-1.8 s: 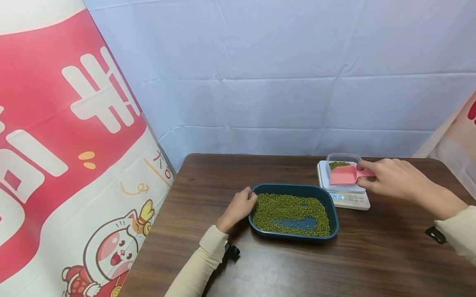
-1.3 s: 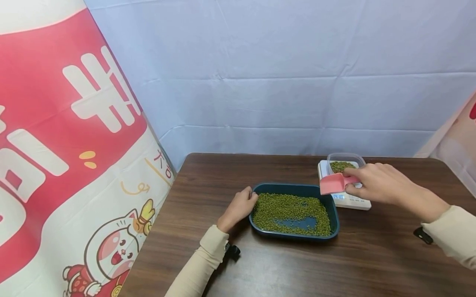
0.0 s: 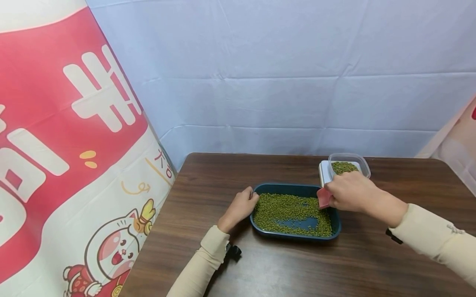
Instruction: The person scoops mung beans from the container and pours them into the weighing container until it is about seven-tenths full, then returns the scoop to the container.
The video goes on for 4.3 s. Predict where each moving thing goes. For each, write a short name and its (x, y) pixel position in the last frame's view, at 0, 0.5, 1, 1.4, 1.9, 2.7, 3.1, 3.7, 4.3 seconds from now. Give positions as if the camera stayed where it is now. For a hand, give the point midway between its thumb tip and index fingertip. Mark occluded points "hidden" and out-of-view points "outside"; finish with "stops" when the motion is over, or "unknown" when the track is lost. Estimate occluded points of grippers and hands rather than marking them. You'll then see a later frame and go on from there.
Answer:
pink plastic scoop: (324, 197) (322, 201) (322, 200) (318, 200) (311, 200) (299, 200) (296, 200) (289, 200) (284, 201)
right hand: (339, 196) (334, 198) (334, 199) (332, 199) (324, 201) (314, 202) (309, 202) (303, 201) (297, 202)

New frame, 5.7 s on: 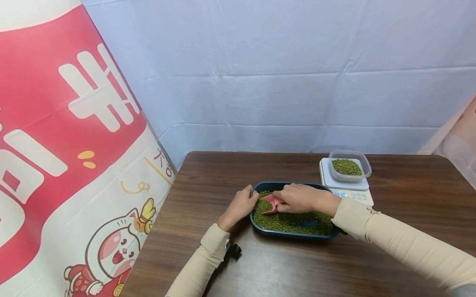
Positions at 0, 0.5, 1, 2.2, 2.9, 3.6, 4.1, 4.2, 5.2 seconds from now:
pink plastic scoop: (274, 203) (273, 205) (272, 207) (275, 205) (281, 202) (290, 196) (298, 192) (300, 191) (315, 181)
right hand: (283, 206) (285, 208) (287, 210) (295, 208) (302, 205) (314, 200) (321, 197) (323, 196) (334, 186)

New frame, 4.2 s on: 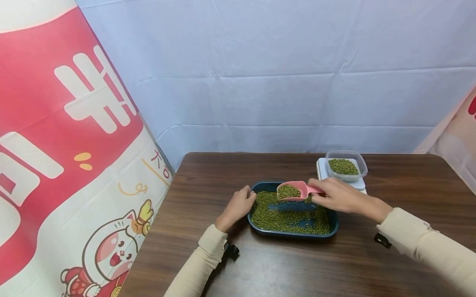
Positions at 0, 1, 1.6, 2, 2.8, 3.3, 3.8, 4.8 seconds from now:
pink plastic scoop: (297, 191) (312, 180) (320, 178) (326, 172) (343, 162) (353, 158) (363, 157) (371, 161)
right hand: (320, 196) (330, 186) (339, 183) (345, 178) (364, 168) (375, 165) (384, 165) (388, 165)

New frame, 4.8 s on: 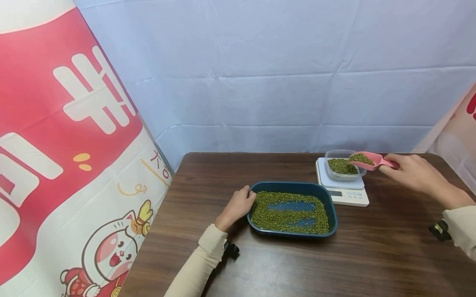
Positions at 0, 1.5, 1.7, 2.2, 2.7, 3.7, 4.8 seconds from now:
pink plastic scoop: (370, 161) (368, 161) (368, 161) (368, 161) (369, 160) (360, 164) (334, 188)
right hand: (387, 164) (383, 163) (383, 163) (384, 161) (386, 161) (377, 166) (350, 189)

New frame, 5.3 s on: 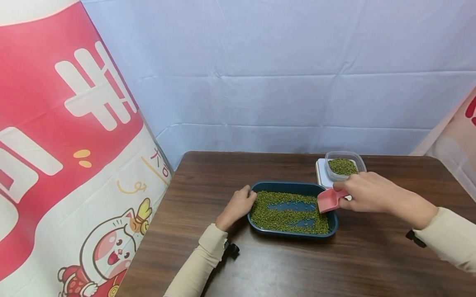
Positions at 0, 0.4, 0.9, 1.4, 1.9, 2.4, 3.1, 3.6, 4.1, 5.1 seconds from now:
pink plastic scoop: (330, 199) (327, 206) (324, 213) (325, 218) (321, 219) (312, 218) (303, 217) (296, 216) (290, 216) (282, 214)
right hand: (345, 200) (339, 205) (331, 209) (334, 215) (331, 218) (325, 219) (316, 218) (309, 218) (304, 217) (297, 215)

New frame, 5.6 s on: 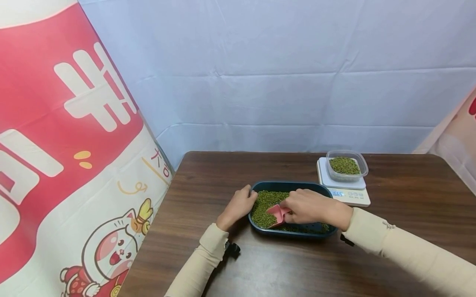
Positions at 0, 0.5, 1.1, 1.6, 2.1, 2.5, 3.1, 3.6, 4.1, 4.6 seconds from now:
pink plastic scoop: (278, 214) (272, 214) (269, 215) (269, 214) (269, 213) (272, 211) (277, 208) (283, 202) (290, 197) (299, 192)
right hand: (292, 216) (285, 216) (285, 216) (287, 215) (288, 213) (291, 212) (296, 210) (305, 206) (314, 201) (321, 196)

